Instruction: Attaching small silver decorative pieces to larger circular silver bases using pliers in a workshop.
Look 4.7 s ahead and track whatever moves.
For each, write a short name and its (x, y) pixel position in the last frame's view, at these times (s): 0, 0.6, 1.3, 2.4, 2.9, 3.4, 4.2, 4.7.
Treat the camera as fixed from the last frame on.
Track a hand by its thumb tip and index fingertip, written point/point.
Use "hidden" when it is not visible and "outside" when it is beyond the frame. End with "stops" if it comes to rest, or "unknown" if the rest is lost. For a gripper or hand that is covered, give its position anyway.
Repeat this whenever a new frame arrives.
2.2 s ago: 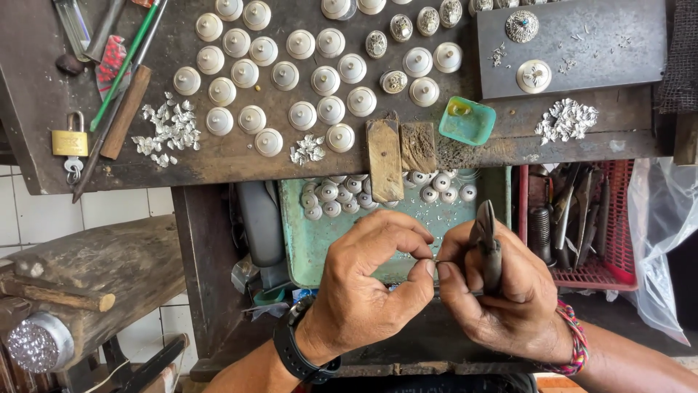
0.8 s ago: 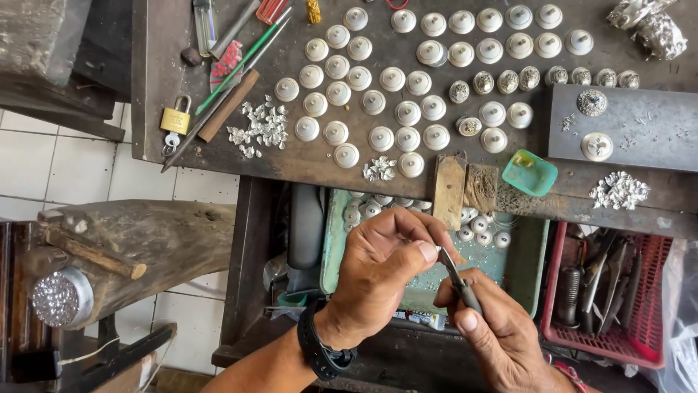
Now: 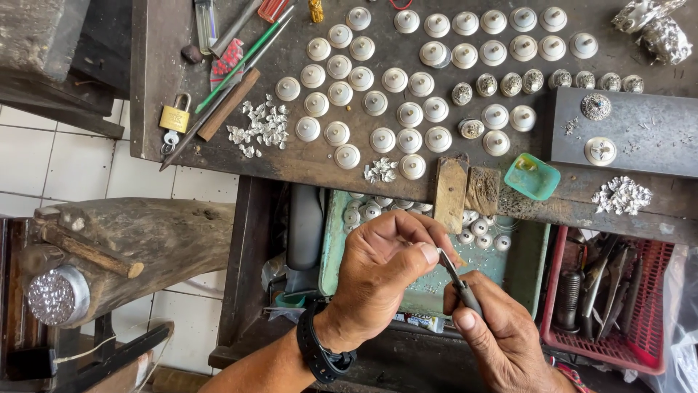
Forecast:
dark metal pliers: (461, 286) (493, 296) (558, 308) (466, 289) (465, 287) (541, 290) (563, 288) (581, 299)
tiny silver decorative piece: (440, 251) (449, 257) (509, 294) (445, 254) (444, 254) (469, 282) (491, 294) hidden
left hand: (434, 251)/(429, 256) (446, 258)/(447, 265) (505, 292)/(503, 291) (441, 254)/(435, 259) (439, 253)/(433, 260) (463, 276)/(466, 285) (486, 293)/(487, 299) (495, 295)/(499, 284)
right hand: (464, 312)/(450, 319) (474, 317)/(481, 320) (512, 304)/(552, 305) (467, 315)/(444, 316) (466, 313)/(454, 316) (498, 307)/(518, 327) (501, 299)/(536, 328) (560, 290)/(581, 298)

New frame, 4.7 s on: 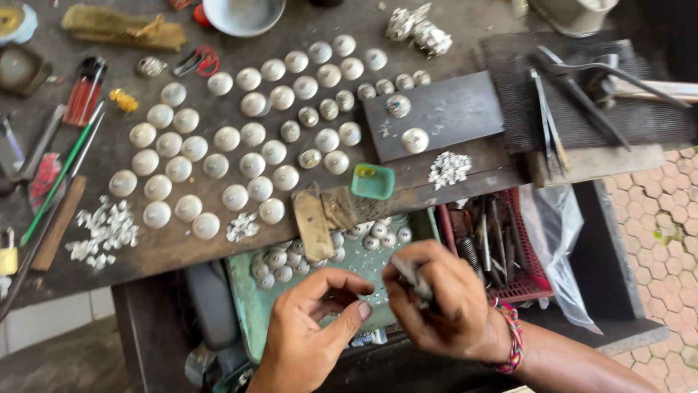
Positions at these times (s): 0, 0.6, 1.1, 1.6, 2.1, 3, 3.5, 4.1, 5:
dark metal pliers: (414, 281) (506, 158) (482, 225) (481, 235) (479, 223) (411, 290) (400, 266) (352, 301) (339, 305)
tiny silver decorative piece: hidden hidden hidden hidden hidden (363, 301) (362, 303) (299, 292) (285, 290)
left hand: (365, 302)/(368, 289) (362, 285)/(361, 276) (203, 259)/(200, 247) (234, 253)/(236, 237) (250, 253)/(249, 244) (353, 305)/(355, 302) (352, 306)/(353, 306) (294, 296)/(293, 303) (283, 292)/(279, 302)
right hand: (397, 280)/(415, 280) (476, 173)/(471, 171) (443, 202)/(443, 197) (442, 206)/(444, 202) (437, 207)/(445, 204) (374, 311)/(397, 302) (374, 300)/(404, 310) (353, 330)/(357, 337) (341, 333)/(334, 327)

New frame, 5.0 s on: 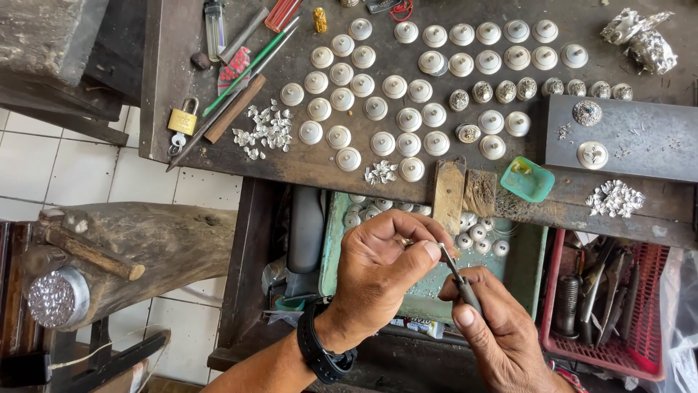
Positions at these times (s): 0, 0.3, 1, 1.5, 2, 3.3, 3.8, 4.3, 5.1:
dark metal pliers: (461, 283) (460, 282) (503, 285) (540, 265) (535, 316) (465, 286) (509, 294) (553, 303) (505, 291)
tiny silver decorative piece: (441, 246) (441, 246) (458, 261) (475, 284) (482, 289) (440, 250) (452, 262) (495, 298) (463, 272)
left hand: (437, 246)/(431, 253) (437, 247)/(433, 254) (451, 263)/(450, 269) (469, 286)/(467, 294) (476, 284)/(480, 290) (435, 246)/(432, 254) (447, 257)/(445, 265) (489, 296)/(486, 300) (458, 272)/(458, 278)
right hand: (463, 309)/(442, 301) (459, 307)/(449, 314) (484, 299)/(486, 308) (499, 280)/(529, 308) (482, 298)/(535, 327) (467, 310)/(459, 322) (483, 312)/(497, 319) (501, 306)/(540, 312) (490, 319)/(496, 332)

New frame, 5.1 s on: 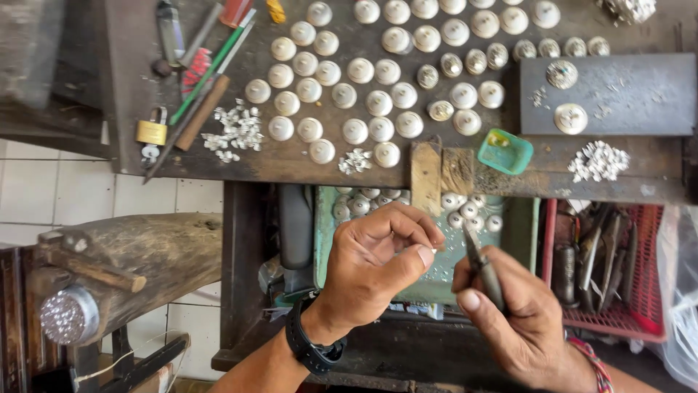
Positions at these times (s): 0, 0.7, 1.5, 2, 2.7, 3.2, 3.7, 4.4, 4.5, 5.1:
dark metal pliers: (481, 265) (442, 267) (445, 266) (522, 283) (540, 249) (530, 292) (445, 268) (444, 268) (446, 269) (507, 246)
tiny silver decorative piece: (434, 250) (411, 235) (413, 235) (447, 261) (473, 264) (471, 270) (414, 239) (412, 236) (413, 237) (430, 249)
left hand: (430, 251)/(429, 257) (406, 235)/(404, 242) (408, 235)/(403, 242) (444, 258)/(443, 263) (463, 262)/(458, 251) (463, 267)/(464, 271) (410, 237)/(405, 244) (407, 236)/(401, 243) (408, 236)/(402, 244) (430, 253)/(421, 256)
right hand: (466, 295)/(476, 307) (448, 296)/(428, 298) (448, 292)/(445, 302) (472, 290)/(507, 305) (492, 267)/(520, 293) (482, 280)/(524, 283) (451, 297)/(434, 303) (444, 296)/(438, 303) (445, 296)/(438, 303) (500, 283)/(481, 277)

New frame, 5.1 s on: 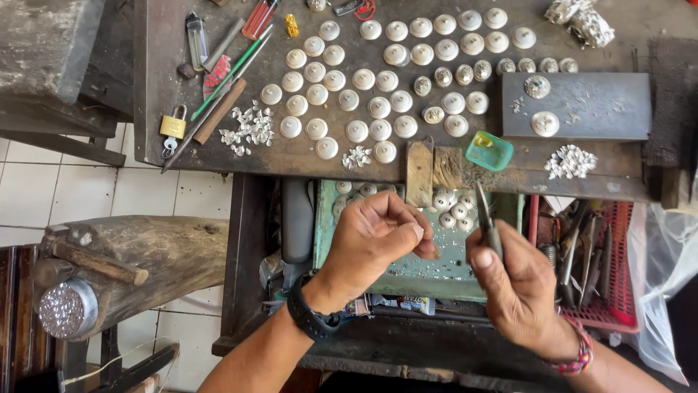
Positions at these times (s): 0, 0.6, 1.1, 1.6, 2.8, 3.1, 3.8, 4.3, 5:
dark metal pliers: (489, 227) (514, 253) (534, 237) (657, 159) hidden hidden (597, 191) (481, 222) (496, 234)
tiny silver decorative piece: (422, 229) (454, 247) hidden hidden hidden hidden hidden hidden hidden
tiny silver decorative piece: hidden hidden hidden hidden hidden hidden hidden (455, 211) (447, 223)
left hand: (422, 234)/(415, 235) (446, 241)/(424, 232) (455, 250)/(438, 242) (460, 253)/(456, 248) (338, 143)/(346, 133) (354, 145)/(360, 133) (378, 151)/(379, 155) (446, 200)/(455, 205) (438, 220)/(433, 210)
right hand: (483, 257)/(467, 257) (469, 253)/(502, 285) (531, 235)/(555, 245) (605, 154)/(617, 160) unknown

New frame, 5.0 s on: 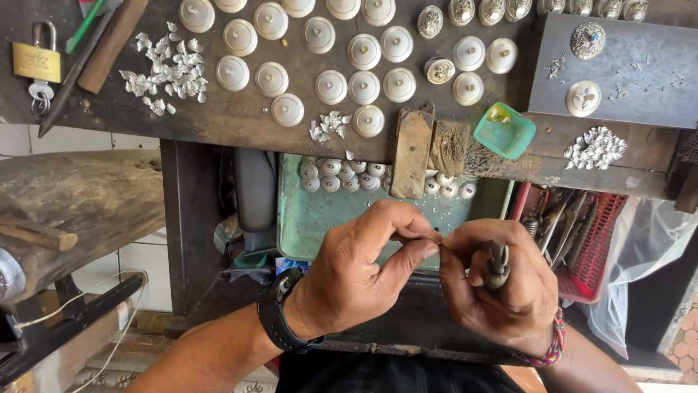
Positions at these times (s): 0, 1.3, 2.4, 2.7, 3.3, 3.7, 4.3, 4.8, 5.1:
dark metal pliers: (497, 265) (416, 245) (410, 246) (412, 245) (412, 245) (511, 232) (500, 274) (492, 277) (427, 245)
tiny silver decorative piece: (440, 246) (369, 213) (371, 214) (371, 213) (371, 212) (422, 252) (434, 254) (431, 251) (376, 223)
left hand: (429, 244)/(424, 233) (364, 213)/(359, 221) (367, 214)/(357, 223) (368, 211)/(357, 223) (369, 210)/(358, 221) (410, 255)/(403, 264) (427, 253)/(426, 254) (422, 243)/(424, 250) (365, 222)/(369, 224)
right hand: (451, 251)/(482, 263) (414, 276)/(396, 270) (405, 275)/(400, 275) (406, 272)/(404, 274) (408, 270)/(406, 274) (453, 252)/(482, 275) (442, 260)/(475, 284) (433, 263)/(477, 292) (430, 275)/(413, 275)

